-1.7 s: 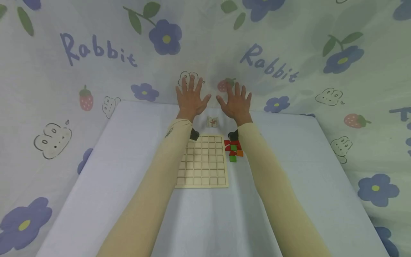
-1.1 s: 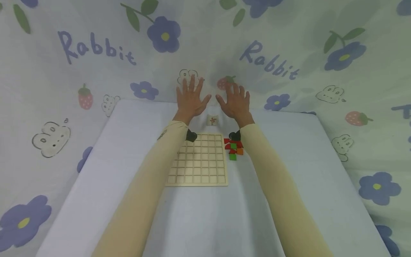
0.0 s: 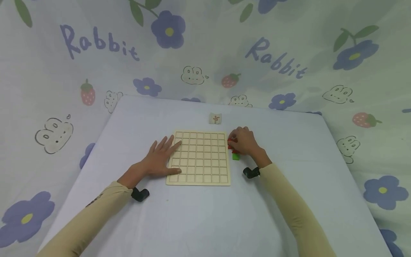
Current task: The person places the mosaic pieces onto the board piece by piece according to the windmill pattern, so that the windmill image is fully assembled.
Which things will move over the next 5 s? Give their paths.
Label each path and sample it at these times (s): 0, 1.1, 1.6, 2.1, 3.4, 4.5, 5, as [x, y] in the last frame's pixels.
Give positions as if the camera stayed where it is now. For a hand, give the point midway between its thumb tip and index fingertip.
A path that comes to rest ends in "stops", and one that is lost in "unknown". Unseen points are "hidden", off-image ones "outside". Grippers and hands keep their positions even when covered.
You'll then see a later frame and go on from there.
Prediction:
red quarter-circle tile: [231, 141] [199, 140] stops
red quarter-circle tile: hidden hidden hidden hidden [220, 137] [201, 147] [202, 147]
right hand: [226, 141] [196, 139] [197, 140] [219, 135] [217, 139] [196, 148] [209, 145]

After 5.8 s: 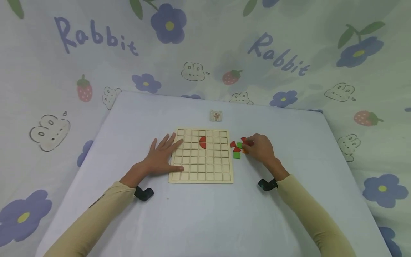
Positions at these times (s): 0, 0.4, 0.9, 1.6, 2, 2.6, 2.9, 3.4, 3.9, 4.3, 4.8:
red quarter-circle tile: [244, 139] [241, 140] [233, 137] [233, 139] [218, 141] [209, 144] stops
right hand: [241, 144] [236, 142] [230, 138] [228, 139] [215, 140] [204, 144] [203, 146] [205, 149] [197, 146] [208, 138] [236, 143]

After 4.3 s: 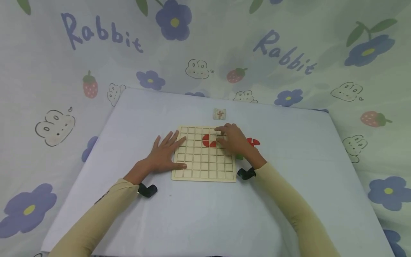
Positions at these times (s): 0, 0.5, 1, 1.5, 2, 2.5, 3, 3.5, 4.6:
red quarter-circle tile: [237, 144] [237, 144] [238, 145] [235, 144] [222, 144] stops
right hand: [212, 136] [239, 142] [233, 146] [231, 146] [220, 144] [217, 144] [199, 142] [230, 138] [248, 143]

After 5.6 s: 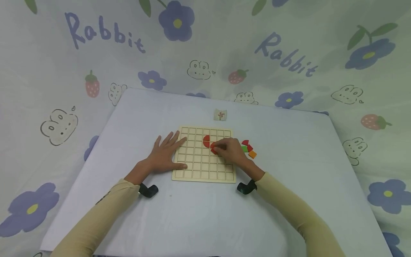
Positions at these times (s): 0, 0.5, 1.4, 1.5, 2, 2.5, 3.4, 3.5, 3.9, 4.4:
red quarter-circle tile: [245, 142] [245, 142] [246, 142] [245, 143] [243, 143] [226, 154] [213, 159] stops
right hand: [210, 148] [214, 149] [242, 142] [241, 143] [237, 146] [220, 153] [208, 160] [209, 160] [215, 156] [242, 148]

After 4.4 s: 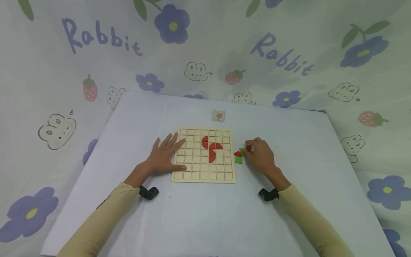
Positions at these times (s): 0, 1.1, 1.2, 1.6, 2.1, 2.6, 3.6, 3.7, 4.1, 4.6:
red quarter-circle tile: [248, 147] [228, 143] [222, 144] [205, 150] stops
right hand: [241, 148] [224, 143] [217, 143] [201, 149] [198, 154] [199, 154] [242, 153] [240, 154] [235, 156] [236, 155]

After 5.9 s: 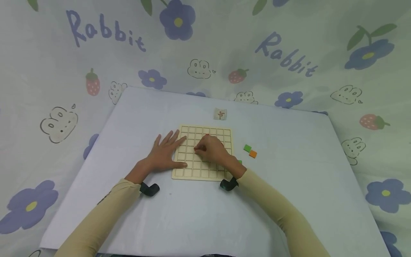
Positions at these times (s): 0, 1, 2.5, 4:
green square tile: [247, 148] hidden [231, 149] [206, 158]
right hand: [191, 151] [227, 146] [228, 152] [218, 155]

